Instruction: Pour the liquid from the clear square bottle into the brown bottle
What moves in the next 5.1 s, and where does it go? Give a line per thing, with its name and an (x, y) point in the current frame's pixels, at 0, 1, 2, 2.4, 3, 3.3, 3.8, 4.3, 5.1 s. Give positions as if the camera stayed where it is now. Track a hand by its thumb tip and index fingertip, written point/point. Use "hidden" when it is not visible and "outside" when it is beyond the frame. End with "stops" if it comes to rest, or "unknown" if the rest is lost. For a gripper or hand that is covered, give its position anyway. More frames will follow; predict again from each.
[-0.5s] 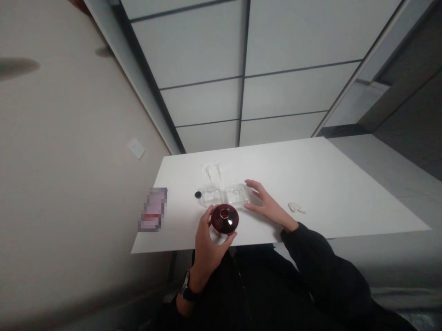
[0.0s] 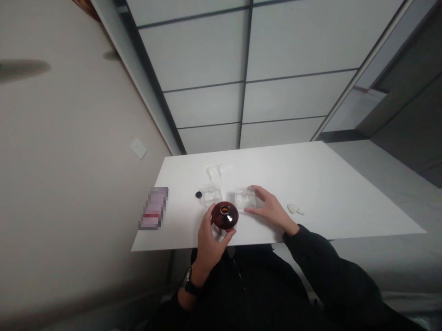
brown bottle: (224, 218) (241, 214) stops
clear square bottle: (245, 200) (266, 199) (266, 199) (265, 200) (265, 200) (265, 200) (264, 200) (267, 200) (268, 200)
left hand: (231, 228)/(214, 205) (247, 230)/(233, 201) stops
right hand: (243, 208)/(247, 189) (267, 211)/(269, 182) (264, 215)/(260, 182) (264, 213)/(257, 182) (263, 213)/(254, 183) stops

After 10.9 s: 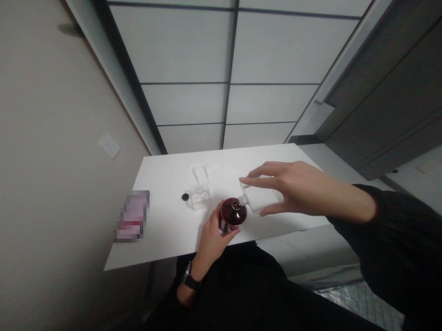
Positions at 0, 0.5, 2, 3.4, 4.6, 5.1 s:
clear square bottle: (261, 197) (260, 198) (243, 197) (238, 205) hidden (238, 211)
right hand: (260, 209)/(241, 182) (258, 210)/(239, 184) (253, 208)/(234, 189) (245, 200)/(236, 198) unknown

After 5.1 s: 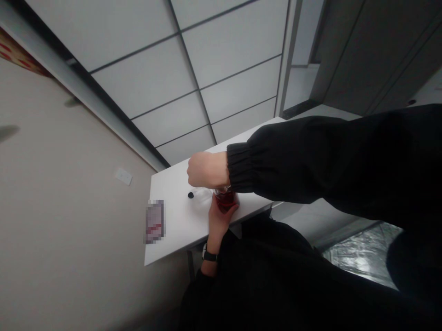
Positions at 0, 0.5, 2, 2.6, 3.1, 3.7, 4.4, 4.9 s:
brown bottle: (226, 200) (227, 200) (232, 197) (239, 202) (235, 192) (237, 168) stops
clear square bottle: (221, 189) (221, 190) (222, 177) (217, 184) stops
small black cap: (191, 195) (191, 195) (191, 195) (191, 195) (191, 195) (191, 195) (183, 203) (213, 160)
left hand: (237, 205)/(221, 190) (237, 205)/(222, 191) (240, 209)/(222, 189) (237, 215)/(225, 190) (232, 212)/(220, 194) (192, 201)/(188, 189) (189, 203)/(186, 199) (214, 163)/(218, 158)
right hand: (205, 183)/(209, 184) (206, 183)/(207, 183) (225, 180)/(223, 167) (228, 175)/(224, 162) (230, 202)/(232, 182) (231, 176)/(237, 158) unknown

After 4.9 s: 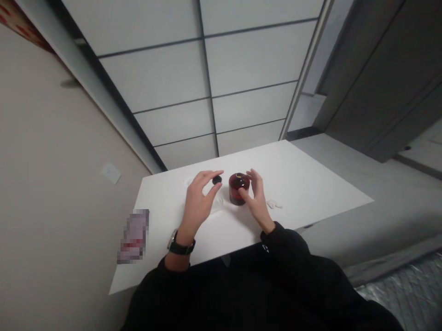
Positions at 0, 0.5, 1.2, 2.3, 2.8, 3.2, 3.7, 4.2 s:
small black cap: (217, 180) (236, 176) (238, 175) hidden (240, 180) stops
left hand: (218, 183)/(223, 179) (238, 177)/(242, 173) (241, 175)/(240, 174) (242, 178)/(243, 179) unknown

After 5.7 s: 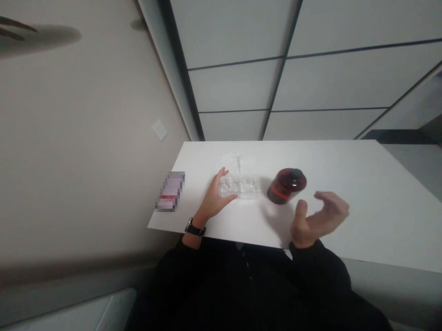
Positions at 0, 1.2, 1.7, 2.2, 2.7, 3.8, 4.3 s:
left hand: (235, 194)/(225, 168) (234, 195)/(226, 178) (234, 196)/(223, 172) (235, 196)/(223, 172) (234, 196)/(224, 176) (230, 186)/(225, 180) (226, 187)/(225, 185)
right hand: (292, 199)/(309, 191) (227, 206)/(229, 192) (228, 200)/(226, 194) (233, 197)/(229, 213) (234, 197)/(226, 198) (230, 201)/(228, 188) (235, 200)/(232, 185)

